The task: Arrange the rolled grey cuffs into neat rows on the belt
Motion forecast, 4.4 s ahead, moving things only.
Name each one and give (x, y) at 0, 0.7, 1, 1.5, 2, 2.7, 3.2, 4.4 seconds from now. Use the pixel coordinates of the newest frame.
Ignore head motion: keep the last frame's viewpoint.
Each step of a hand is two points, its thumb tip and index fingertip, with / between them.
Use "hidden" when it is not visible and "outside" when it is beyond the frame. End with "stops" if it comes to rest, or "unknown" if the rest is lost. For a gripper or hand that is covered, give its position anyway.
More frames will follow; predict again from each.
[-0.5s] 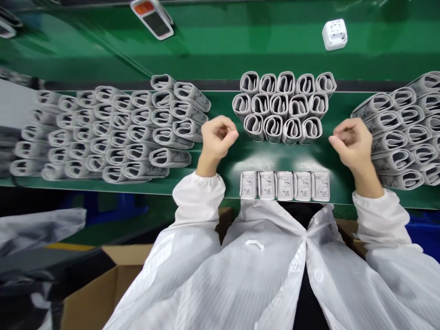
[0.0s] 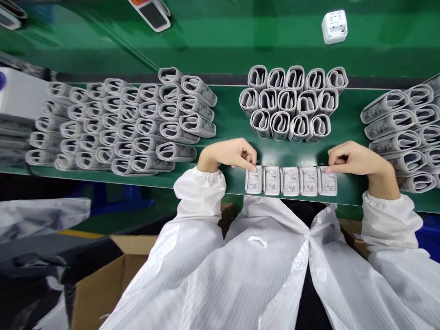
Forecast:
row of five small white devices: (291, 181) (299, 157) (300, 158) (301, 156) (301, 154) (298, 155) (295, 156) (295, 157)
left hand: (258, 174)/(250, 170) (266, 148)/(254, 150) (263, 155)/(257, 154) (263, 161)/(260, 156) (263, 159)/(261, 152) (266, 153)/(253, 149) (266, 151)/(266, 146) (266, 148)/(268, 145)
right hand: (324, 176)/(340, 170) (332, 135)/(350, 149) (333, 132)/(352, 148) (339, 124)/(355, 145) (342, 128)/(354, 144) (334, 128)/(354, 146) (332, 131)/(352, 147) (331, 133)/(352, 149)

